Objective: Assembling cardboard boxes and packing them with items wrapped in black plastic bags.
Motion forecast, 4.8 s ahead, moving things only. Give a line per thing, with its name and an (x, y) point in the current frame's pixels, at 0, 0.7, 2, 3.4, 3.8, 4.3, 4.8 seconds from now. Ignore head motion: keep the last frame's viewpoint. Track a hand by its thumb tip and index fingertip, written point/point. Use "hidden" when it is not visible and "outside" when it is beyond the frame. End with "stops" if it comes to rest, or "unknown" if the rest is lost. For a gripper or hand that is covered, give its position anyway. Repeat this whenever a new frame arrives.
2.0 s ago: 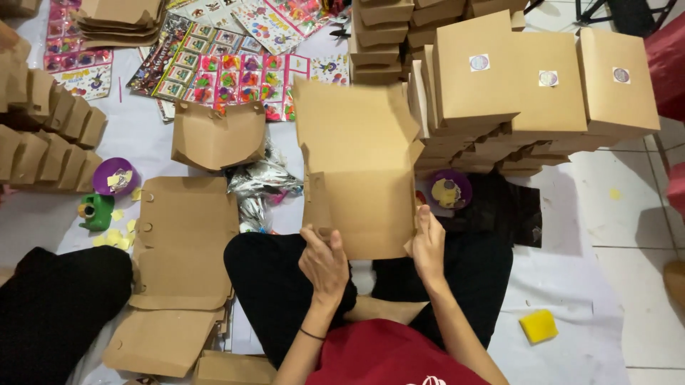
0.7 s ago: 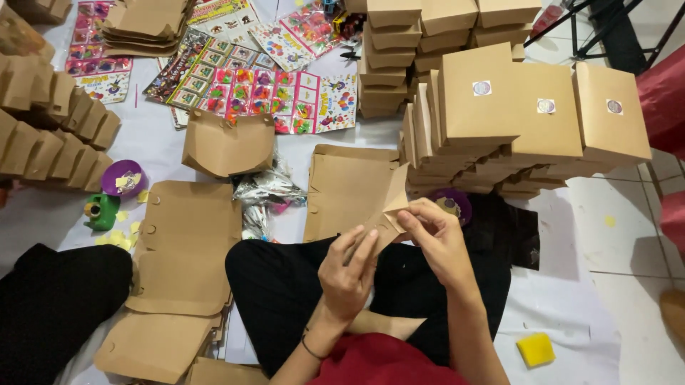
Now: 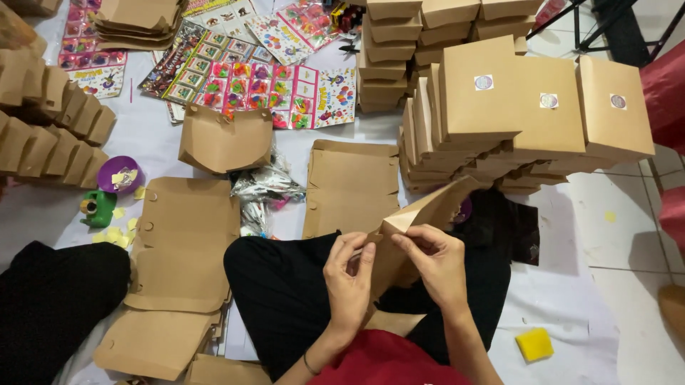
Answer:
brown cardboard box blank: (409, 230) (408, 224) (407, 229) (411, 228) (413, 225) (407, 228) (388, 250)
left hand: (375, 249)/(376, 241) (392, 263)/(389, 250) (383, 257)/(378, 254) (391, 256)/(385, 246) (395, 257)/(393, 245) (381, 251)/(383, 239) (380, 233)/(382, 220)
right hand: (397, 241)/(398, 236) (397, 258)/(398, 249) (394, 259)/(391, 255) (406, 256)/(396, 247) (408, 257)/(403, 248) (404, 249)/(422, 228) (393, 236)/(384, 240)

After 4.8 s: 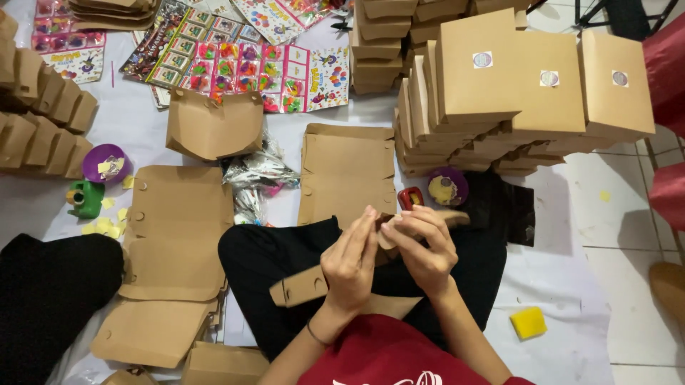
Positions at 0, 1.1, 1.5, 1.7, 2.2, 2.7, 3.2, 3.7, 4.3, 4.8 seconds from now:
brown cardboard box blank: (385, 237) (404, 216) (411, 213) (416, 210) (415, 218) (415, 213) (416, 210) (417, 209) (416, 217) (405, 217)
left hand: (377, 221)/(378, 207) (383, 217)/(393, 205) (389, 219)/(384, 207) (388, 223)/(386, 212) (386, 221)/(380, 209) (388, 221)/(383, 213) (397, 227)/(391, 218) (402, 231)/(405, 224) (391, 215)/(390, 215) (391, 214)/(388, 202)
right hand: (390, 223)/(381, 227) (399, 213)/(406, 207) (394, 220)/(393, 222) (390, 222)/(391, 230) (390, 227)/(390, 231) (394, 228)/(391, 232) (406, 228)/(403, 228) (403, 221)/(403, 217) (399, 219)/(394, 218) (390, 213)/(389, 213)

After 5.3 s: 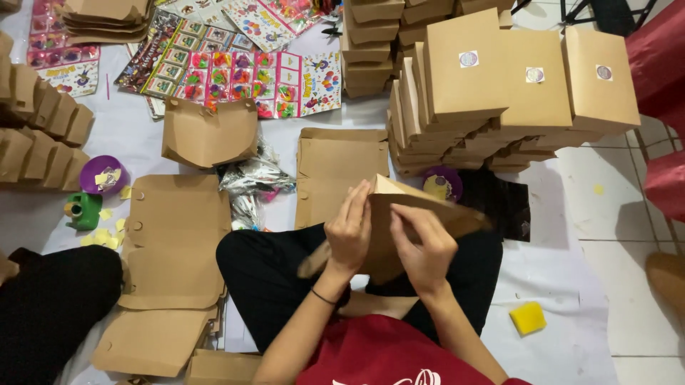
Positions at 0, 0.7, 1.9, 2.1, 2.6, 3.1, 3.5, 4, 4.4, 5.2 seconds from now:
brown cardboard box blank: (387, 225) (379, 213) (378, 190) (379, 200) (383, 209) (364, 201) (363, 201) (357, 202) (357, 203) (362, 205)
left hand: (366, 197)/(370, 183) (377, 186)/(384, 178) (324, 173)/(322, 171) (317, 187)/(305, 175) (378, 201)/(377, 197) (386, 207)/(379, 200) (382, 210)/(378, 206) (386, 211)/(383, 216) (388, 213)/(386, 217) (388, 218)/(390, 212)
right hand: (395, 213)/(392, 206) (394, 193)/(381, 192) (431, 191)/(449, 148) (446, 178)/(452, 166) (408, 202)/(402, 199) (397, 202)/(395, 199) (394, 210)/(393, 208) (397, 210)/(399, 207) (399, 209)/(400, 207) (399, 224)/(401, 217)

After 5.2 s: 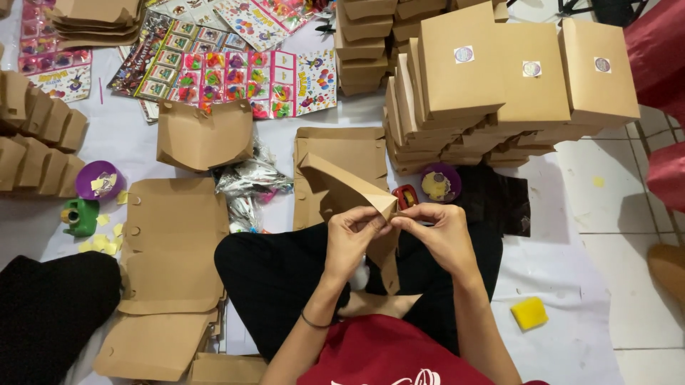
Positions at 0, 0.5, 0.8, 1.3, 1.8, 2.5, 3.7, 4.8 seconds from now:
brown cardboard box blank: (359, 205) (344, 207) (330, 212) (337, 216) (345, 235) (365, 191) (346, 201) (389, 193)
left hand: (385, 217)/(386, 212) (382, 213)/(380, 215) (374, 214)/(367, 213) (381, 221)/(375, 221) (393, 232)/(386, 221) (389, 220)/(392, 218) (409, 230)/(400, 231) (329, 188)/(271, 165)
right hand: (396, 223)/(397, 216) (382, 212)/(390, 215) (379, 214)/(384, 203) (393, 210)/(398, 205) (404, 211)/(416, 220) (387, 214)/(389, 225) (399, 226)/(410, 220) (442, 187)/(453, 163)

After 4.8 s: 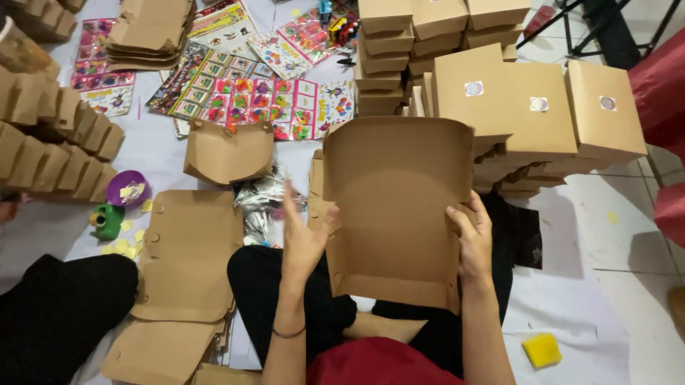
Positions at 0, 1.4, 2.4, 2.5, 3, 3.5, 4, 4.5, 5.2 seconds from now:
brown cardboard box blank: (396, 212) (369, 239) (369, 239) (365, 243) (357, 230) (345, 236) (340, 247) (340, 236) (339, 234)
left hand: (339, 204)/(286, 179) (379, 255)/(401, 248) (400, 236)/(389, 229) (402, 234)/(393, 232) (403, 242)/(382, 229) (391, 249)/(385, 243) (375, 231)/(376, 239) (367, 232)/(370, 246) (371, 229)/(373, 246)
right hand: (447, 209)/(458, 186) (441, 220)/(429, 220) (423, 228)/(417, 233) (419, 228)/(413, 230) (391, 237)/(383, 222) (384, 225)/(378, 223) (390, 231)/(385, 234) (386, 235)/(385, 239) (392, 234)/(391, 237)

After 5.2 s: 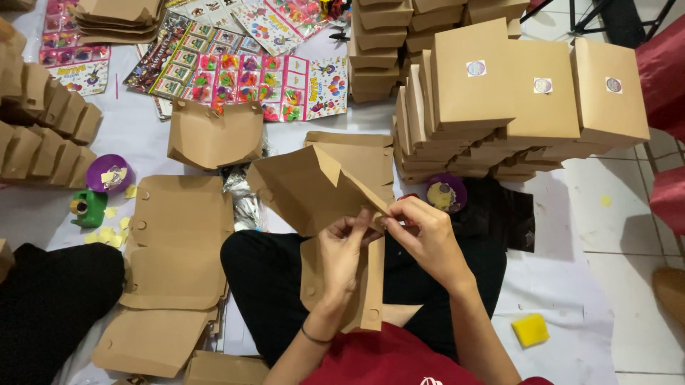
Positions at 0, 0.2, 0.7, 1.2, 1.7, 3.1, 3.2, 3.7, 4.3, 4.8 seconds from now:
brown cardboard box blank: (332, 217) (331, 217) (319, 209) (296, 225) (315, 244) (346, 204) (362, 193) (365, 201) (363, 258) (372, 240)
left hand: (365, 211)/(367, 229) (367, 210)/(369, 227) (378, 222)/(377, 210) (356, 216)/(352, 211) (351, 243)/(348, 227) (403, 239)/(404, 225) (394, 237)/(386, 205) (366, 209)/(376, 207) (353, 211)/(361, 198) (364, 208)/(369, 210)
right hand: (387, 217)/(385, 219) (388, 218)/(385, 221) (390, 210)/(387, 206) (366, 215)/(358, 200) (378, 236)/(371, 210) (400, 221)/(404, 176) (420, 194)/(418, 174) (387, 225)/(396, 203) (400, 208)/(397, 206) (394, 221)/(388, 220)

